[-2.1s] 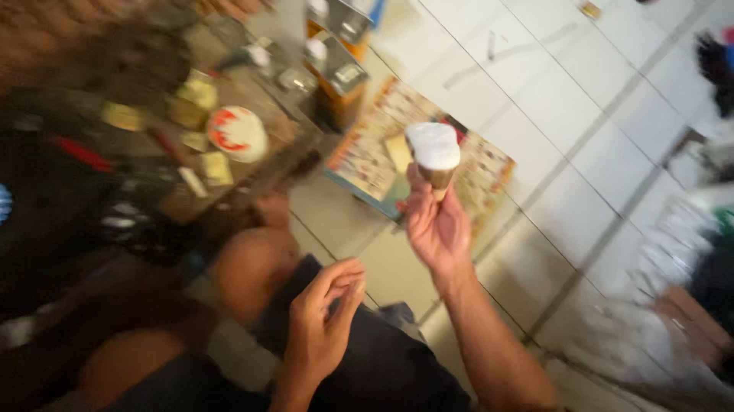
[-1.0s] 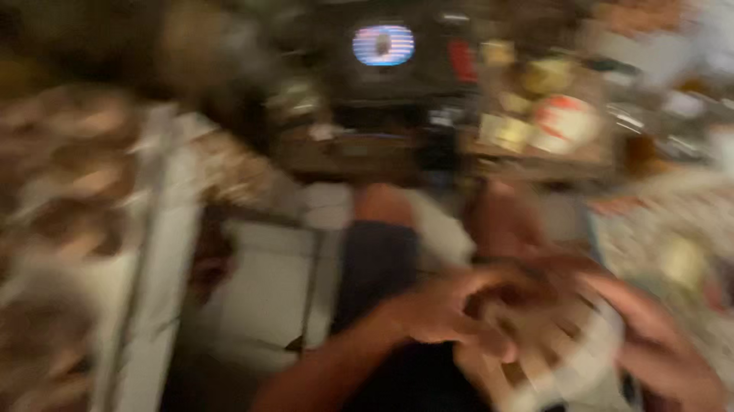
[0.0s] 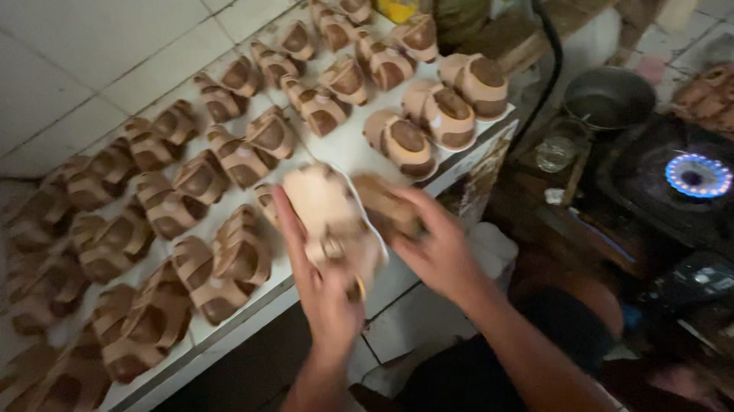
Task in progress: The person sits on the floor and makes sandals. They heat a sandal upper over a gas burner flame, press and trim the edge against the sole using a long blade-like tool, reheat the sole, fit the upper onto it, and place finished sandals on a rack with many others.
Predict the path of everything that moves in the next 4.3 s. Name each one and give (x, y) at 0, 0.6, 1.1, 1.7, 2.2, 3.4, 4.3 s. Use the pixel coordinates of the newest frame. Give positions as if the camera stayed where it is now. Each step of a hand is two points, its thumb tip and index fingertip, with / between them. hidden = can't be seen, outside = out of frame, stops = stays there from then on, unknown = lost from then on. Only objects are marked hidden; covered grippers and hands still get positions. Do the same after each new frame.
tan sandal with white sole: (333, 227) (346, 168) (327, 178) stops
tan sandal upper on a brown last: (384, 206) (649, 350) outside outside outside outside outside
white rubber sole: hidden hidden hidden hidden (468, 272) (695, 152) outside
left hand: (350, 267)/(281, 197) (356, 160)/(324, 144) (527, 231)/(529, 217) (495, 265)/(491, 258) (470, 256)/(470, 261) (731, 133)/(708, 115) outside
right hand: (385, 237)/(398, 190) (713, 338)/(656, 314) outside outside outside outside outside

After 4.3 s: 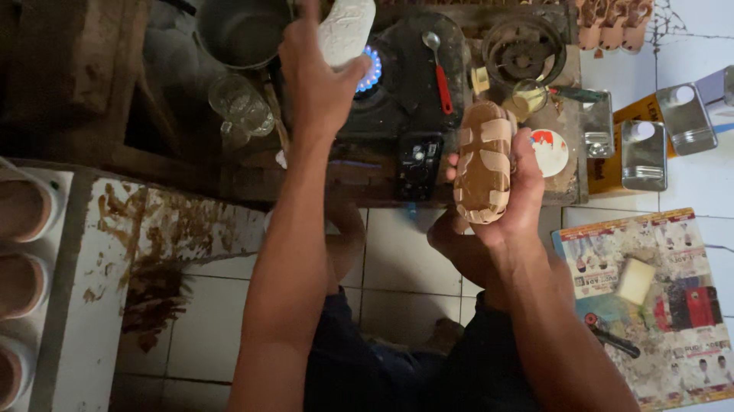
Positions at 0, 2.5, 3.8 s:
tan sandal upper on a brown last: (484, 164) (340, 37) (435, 383)
white rubber sole: (344, 32) (248, 80) (393, 358)
left hand: (370, 45)/outside (192, 60)/(217, 46) (366, 360)/(390, 317)
right hand: (530, 131)/(484, 122) (319, 27)/(341, 19) outside/(457, 355)

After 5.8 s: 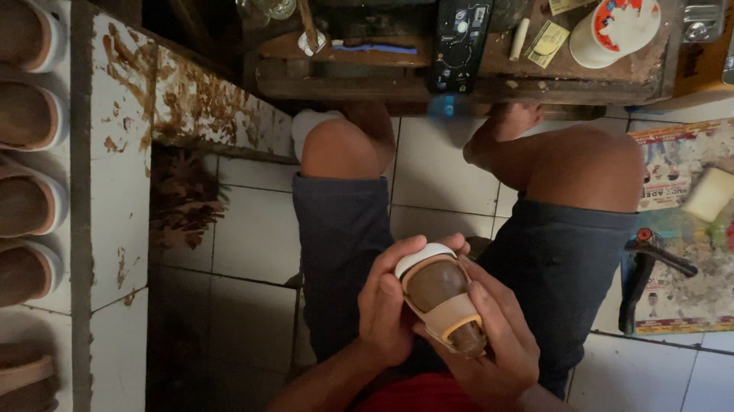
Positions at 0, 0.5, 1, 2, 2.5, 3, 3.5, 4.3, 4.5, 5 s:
tan sandal upper on a brown last: (444, 303) (445, 301) (442, 300) (511, 327) (465, 363) (456, 358) (457, 359) (427, 179) (475, 158) (478, 152)
white rubber sole: (424, 255) (424, 257) (417, 258) (488, 292) (460, 309) (454, 310) (456, 323) (460, 206) (475, 187) (475, 178)
left hand: (384, 278)/(423, 242) (384, 279)/(424, 244) (383, 282)/(417, 248) (449, 361)/(476, 281) (425, 312)/(463, 312) (417, 315)/(445, 312) (443, 364)/(454, 325) (472, 238)/(445, 155) (479, 208)/(471, 124) (500, 191)/(490, 130)
right hand: (414, 323)/(472, 282) (418, 320)/(474, 277) (417, 316)/(468, 269) (561, 349)/(571, 277) (473, 365)/(490, 313) (460, 358)/(483, 313) (460, 372)/(492, 310) (451, 285)/(487, 224) (491, 220)/(533, 170) (509, 197)/(515, 159)

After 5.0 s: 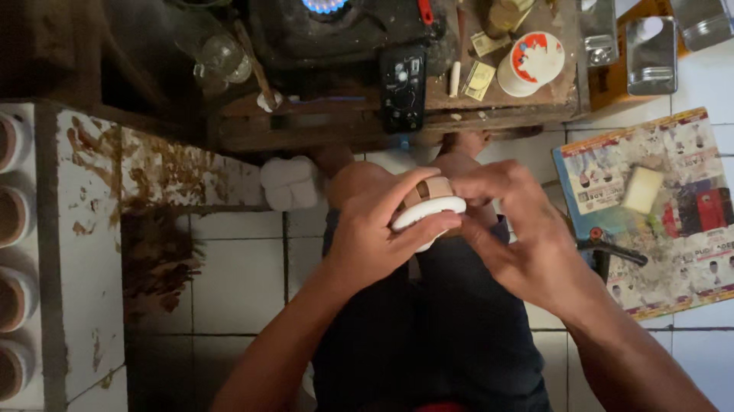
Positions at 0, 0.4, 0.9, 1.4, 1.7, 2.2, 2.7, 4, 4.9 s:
tan sandal upper on a brown last: (428, 191) (435, 204) (432, 272) (422, 313) (424, 308) (432, 293) (479, 376) (431, 269) (431, 280)
white rubber sole: (429, 214) (435, 224) (460, 267) (451, 298) (441, 270) (451, 262) (476, 314) (456, 261) (445, 257)
long black blade-like tool: (608, 250) (608, 250) (608, 250) (608, 250) (608, 250) (608, 250) (600, 257) (562, 305) (570, 339)
left hand: (453, 222)/(434, 171) (458, 233)/(442, 180) (458, 329)/(409, 228) (408, 308)/(419, 245) (428, 321)/(425, 252) (465, 323)/(439, 252) (487, 367)/(471, 336) (416, 250)/(432, 219) (375, 253)/(402, 233)
right hand: (462, 226)/(459, 195) (467, 236)/(470, 207) (454, 333)/(441, 285) (459, 304)/(456, 255) (459, 299)/(455, 257) (479, 310)/(471, 274) (577, 253)/(596, 221) (498, 308)/(480, 287) (532, 334)/(511, 304)

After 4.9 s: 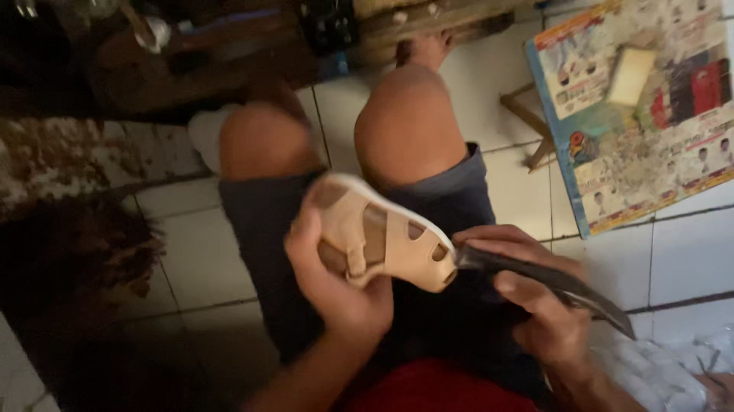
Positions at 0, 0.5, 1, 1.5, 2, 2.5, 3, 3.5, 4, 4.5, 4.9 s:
tan sandal upper on a brown last: (378, 238) (395, 305) (400, 265) (391, 269) (391, 255) (388, 250) (381, 236) (379, 239) (382, 252) (383, 249) (388, 233)
white rubber sole: (392, 208) (411, 256) (410, 232) (421, 241) (420, 223) (417, 220) (411, 205) (409, 195) (414, 213) (406, 201) (396, 193)
long black blade-like tool: (545, 280) (534, 222) (490, 154) (506, 165) (535, 228) (538, 242) (528, 276) (523, 242) (521, 227) (525, 195) (527, 170)
left hand: (302, 221)/(338, 187) (387, 323)/(403, 267) (425, 286)/(409, 238) (394, 253)/(401, 224) (378, 218)/(397, 211) (368, 208)/(388, 198) (362, 197)/(391, 194) (375, 217)/(385, 203) (377, 225)/(385, 209) (390, 233)/(391, 210) (404, 236)/(398, 214)
right hand: (500, 282)/(478, 248) (510, 244)/(458, 250) (468, 211)/(436, 209) (465, 212)/(435, 205) (473, 253)/(450, 230) (486, 269)/(456, 252) (474, 277)/(451, 248) (460, 259)/(443, 235) (466, 247)/(443, 225) (471, 229)/(444, 215) (472, 216)/(445, 203)

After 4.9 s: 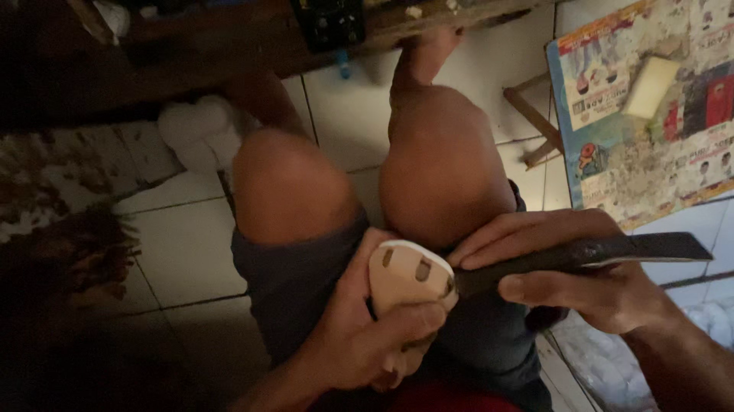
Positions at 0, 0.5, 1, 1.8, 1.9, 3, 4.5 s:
tan sandal upper on a brown last: (411, 298) (422, 298) (403, 331) (348, 240) (354, 233) (358, 251) (383, 277)
white rubber sole: (420, 251) (427, 263) (410, 269) (386, 207) (394, 201) (401, 214) (419, 243)
long black blade-like tool: (583, 254) (583, 226) (591, 225) (566, 360) (594, 347) (571, 301) (574, 307)
left hand: (432, 307)/(419, 272) (451, 319)/(427, 276) (408, 330)/(376, 253) (374, 231)/(287, 184) (378, 231)/(294, 172) (415, 275)/(371, 220) (383, 298)/(368, 192)
right hand: (508, 288)/(476, 267) (512, 275)/(473, 257) (550, 270)/(493, 246) (499, 319)/(480, 274) (504, 337)/(483, 300) (498, 309)/(464, 277) (484, 311)/(463, 280)

